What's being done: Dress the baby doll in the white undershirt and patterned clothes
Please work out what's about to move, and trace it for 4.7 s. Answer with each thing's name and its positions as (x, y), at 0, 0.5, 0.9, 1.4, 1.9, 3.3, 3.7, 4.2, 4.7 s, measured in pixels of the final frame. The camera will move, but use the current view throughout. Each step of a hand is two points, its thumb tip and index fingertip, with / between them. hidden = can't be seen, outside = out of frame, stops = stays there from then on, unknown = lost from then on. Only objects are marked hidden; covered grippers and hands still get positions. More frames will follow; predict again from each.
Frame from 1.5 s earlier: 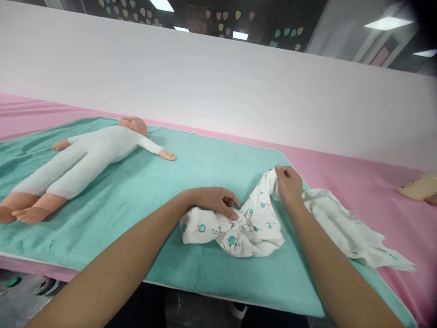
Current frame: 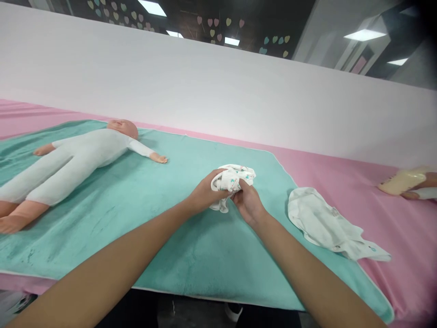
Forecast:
patterned baby pants: (229, 182) (225, 187) (230, 187) (238, 194) hidden (315, 221) stops
patterned baby shirt with white inside: (330, 226) (330, 226) (330, 226) (338, 233) (298, 188) (195, 184) (193, 190) (201, 208) (216, 186)
left hand: (232, 191)/(231, 172) (225, 179)/(224, 177) (227, 187)/(227, 175) (237, 192)/(236, 181) (264, 199)/(265, 188) (186, 171)/(192, 168) (183, 163)/(184, 162) (201, 215)/(205, 210) (181, 164)/(178, 156)
right hand: (236, 177)/(232, 173) (233, 179)/(228, 179) (244, 191)/(244, 182) (345, 235)/(348, 218) (314, 190)/(301, 182) (232, 172)/(229, 177) (260, 170)/(257, 175) (232, 188)/(231, 187) (272, 173)/(274, 168)

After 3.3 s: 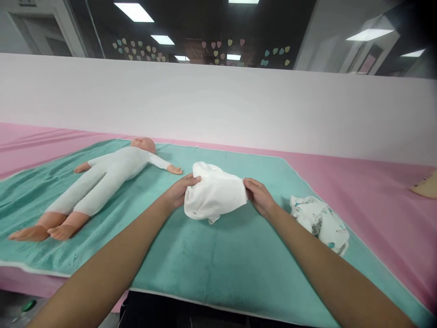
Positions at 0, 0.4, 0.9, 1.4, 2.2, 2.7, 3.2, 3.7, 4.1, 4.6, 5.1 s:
patterned baby shirt with white inside: (214, 193) (214, 199) (223, 215) (235, 194) hidden (221, 283) (227, 199) (225, 197) (225, 193) (223, 193) (221, 193)
left hand: (203, 181)/(208, 178) (201, 174)/(201, 173) (221, 222)/(224, 217) (199, 175)/(196, 168) unknown
right hand: (246, 180)/(243, 185) (273, 177)/(271, 182) (248, 195)/(246, 195) (286, 180)/(288, 175) unknown

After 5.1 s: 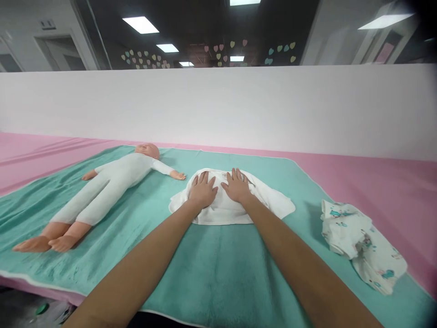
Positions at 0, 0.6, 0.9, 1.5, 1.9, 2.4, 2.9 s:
left hand: (217, 187)/(215, 178) (186, 179)/(187, 180) (200, 182)/(194, 187) (208, 191)/(202, 181) (179, 181)/(184, 178) (200, 188)/(203, 183) (209, 194)/(212, 179)
right hand: (222, 182)/(228, 173) (209, 195)/(209, 187) (206, 196)/(206, 186) (207, 199)/(201, 192) (210, 199)/(205, 197) (212, 195)/(209, 191) (214, 192)/(211, 188)

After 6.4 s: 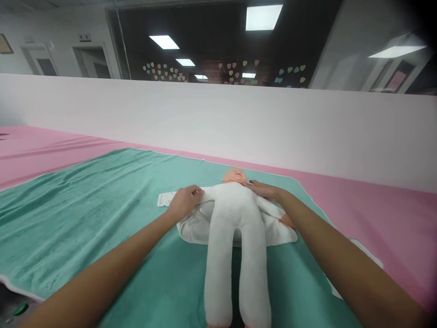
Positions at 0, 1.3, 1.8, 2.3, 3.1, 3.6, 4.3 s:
baby doll with white cloth body: (236, 210) (233, 216) (240, 213) (240, 214) (234, 215) (216, 212) (216, 216)
patterned baby shirt with white inside: (270, 228) (206, 221) (203, 218) (198, 218) (198, 213) (200, 196) (261, 228)
left hand: (203, 193)/(204, 198) (189, 200)/(188, 195) (180, 182)/(178, 187) (200, 191)/(202, 194) (196, 188)/(194, 192) (209, 174)/(206, 180) (193, 202)/(191, 205)

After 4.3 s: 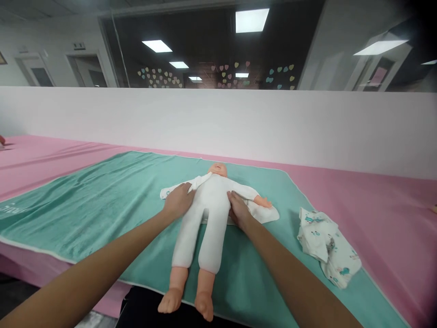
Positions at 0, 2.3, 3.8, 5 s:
patterned baby shirt with white inside: (249, 208) hidden (248, 198) (246, 208)
left hand: (193, 190)/(192, 193) (238, 190)/(239, 177) (234, 180)/(237, 178) unknown

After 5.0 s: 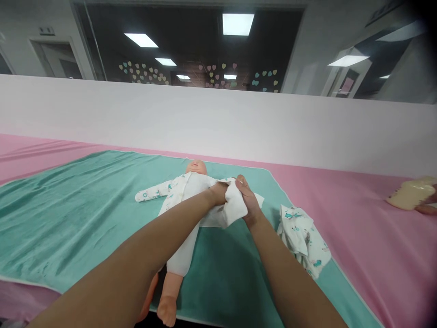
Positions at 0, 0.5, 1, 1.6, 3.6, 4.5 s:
baby doll with white cloth body: hidden (185, 206) (185, 206) (185, 206) (198, 190) (165, 202)
patterned baby pants: (303, 238) (303, 238) (303, 238) (303, 238) (303, 238) outside
patterned baby shirt with white inside: (225, 208) (209, 199) (207, 197) (199, 193) (198, 183) (164, 191)
right hand: (234, 182)/(238, 187) (203, 201)/(203, 200) (181, 220)/(179, 207) (183, 215)/(181, 218) (216, 189)/(216, 184) (302, 290)/(312, 281)

